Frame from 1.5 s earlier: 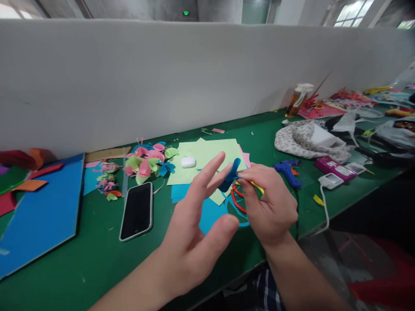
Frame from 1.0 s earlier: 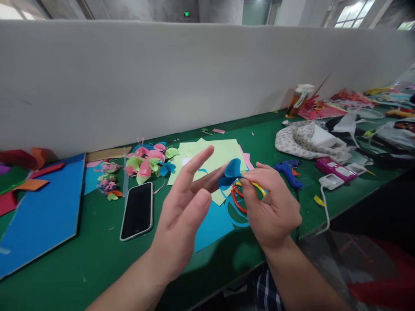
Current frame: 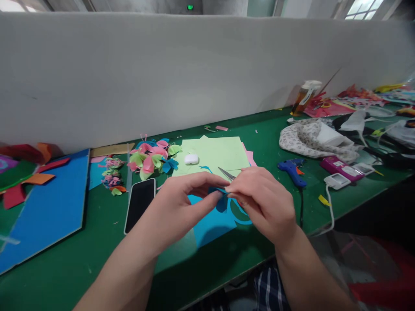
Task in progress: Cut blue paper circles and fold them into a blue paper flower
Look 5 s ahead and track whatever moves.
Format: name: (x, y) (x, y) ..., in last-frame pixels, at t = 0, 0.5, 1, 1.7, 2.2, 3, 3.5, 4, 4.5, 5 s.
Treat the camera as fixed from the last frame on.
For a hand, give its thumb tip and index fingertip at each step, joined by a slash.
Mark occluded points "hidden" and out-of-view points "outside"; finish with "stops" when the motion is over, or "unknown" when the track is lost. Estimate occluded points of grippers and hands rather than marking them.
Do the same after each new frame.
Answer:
folded blue paper petal: (221, 195) (219, 195) (226, 179) (232, 176) (240, 169) (243, 170) (242, 171) (233, 175) (242, 186) (239, 186)
left hand: (221, 193)/(230, 189) (216, 191)/(223, 191) (212, 173)/(216, 158) (222, 181)/(224, 164) (229, 194)/(226, 177) (236, 220)/(236, 183) (232, 214)/(229, 178) (223, 191)/(236, 188) unknown
right hand: (235, 191)/(228, 196) (228, 190)/(223, 194) (237, 180)/(231, 181) (241, 179)/(239, 178) (252, 175)/(252, 174) (251, 180)/(250, 178) (254, 179)/(255, 177) (249, 185)/(245, 183) (260, 185)/(259, 183) (254, 184)/(252, 183)

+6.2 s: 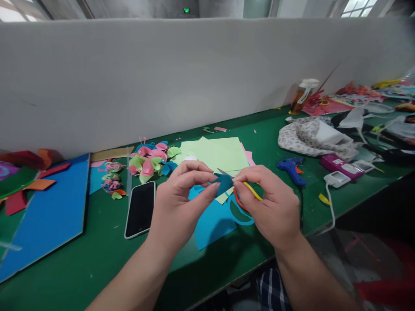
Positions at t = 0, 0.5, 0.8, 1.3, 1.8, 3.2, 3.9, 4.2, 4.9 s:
left hand: (216, 185)/(220, 183) (216, 183)/(218, 182) (217, 183)/(219, 183) (213, 180)/(208, 171) (224, 191)/(221, 171) (213, 187)/(219, 178) (214, 189)/(217, 172) (219, 188)/(221, 177) (211, 181)/(214, 170)

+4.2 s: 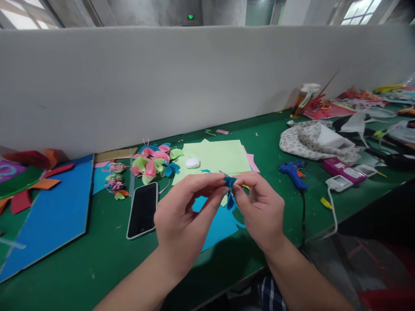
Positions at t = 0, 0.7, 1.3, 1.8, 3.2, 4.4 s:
folded blue paper petal: (230, 187) (226, 181) (220, 182) (229, 180) (255, 191) (195, 219)
left hand: (222, 190)/(225, 179) (215, 183)/(218, 172) (211, 185)/(216, 184) (212, 183)/(217, 171) (268, 239)/(255, 180) (190, 236)/(188, 224)
right hand: (233, 185)/(232, 191) (237, 182)/(237, 185) (232, 187)/(231, 185) (242, 184)/(242, 184) (244, 178)/(243, 181) (206, 218)/(202, 222)

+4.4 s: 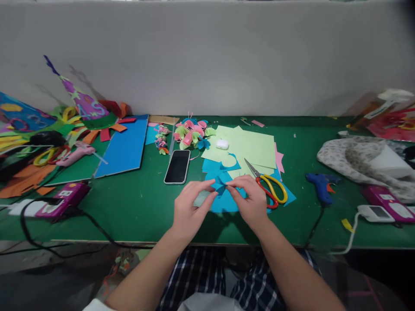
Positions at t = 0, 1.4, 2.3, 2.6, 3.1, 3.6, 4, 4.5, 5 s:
folded blue paper petal: (220, 183) hidden hidden (208, 166) stops
left hand: (215, 192)/(216, 184) (219, 185)/(214, 164) (237, 172)/(234, 165) (233, 172)/(235, 168) (240, 184)/(232, 165) (238, 182)/(230, 163) (239, 184)/(232, 165) (239, 180)/(229, 161) (239, 180)/(229, 161)
right hand: (229, 185)/(226, 187) (244, 177)/(239, 176) (245, 186)/(238, 175) (242, 175)/(244, 176) (244, 182)/(246, 166) (257, 173)/(256, 167) (245, 181)/(246, 169) (242, 180)/(242, 170) (241, 180)/(245, 165)

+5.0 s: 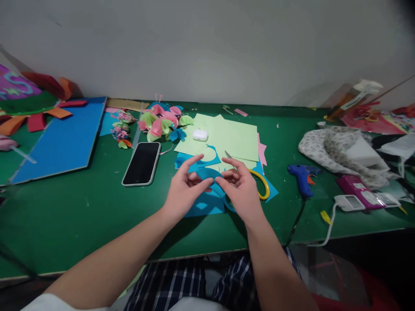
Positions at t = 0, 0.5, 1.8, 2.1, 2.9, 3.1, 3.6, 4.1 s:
blue paper circle: (208, 175) (212, 190) (219, 201) (219, 200) (215, 195) (215, 195) (217, 188) (216, 191)
left hand: (213, 179)/(203, 156) (215, 190)/(204, 161) (217, 201)/(211, 168) (217, 201)/(213, 168) (214, 193)/(207, 164) (215, 193)/(210, 166) (215, 186)/(208, 165) (212, 184)/(203, 161)
right hand: (217, 178)/(221, 160) (219, 193)/(220, 178) (236, 183)/(232, 185) (223, 194)/(222, 194) (221, 192)/(221, 197) (217, 192)/(219, 198) (220, 184)/(222, 191) (218, 186)/(221, 194)

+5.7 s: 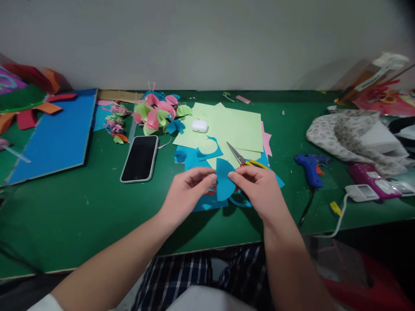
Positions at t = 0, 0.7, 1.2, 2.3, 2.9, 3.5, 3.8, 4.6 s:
blue paper circle: (224, 179) (218, 179) (217, 180) (208, 178) (216, 172) (218, 171) (218, 174) (218, 175)
left hand: (218, 176)/(217, 176) (215, 180)/(211, 184) (212, 182)/(209, 186) (210, 174)/(205, 159) (214, 177)/(210, 168) (217, 179)/(216, 174) (216, 180)/(217, 179) (214, 178)/(215, 175)
right hand: (229, 173)/(231, 181) (224, 175)/(224, 183) (223, 177)/(224, 185) (229, 180)/(215, 170) (218, 177)/(222, 179) (219, 176)/(223, 160) (219, 177)/(217, 163) (219, 178)/(220, 175)

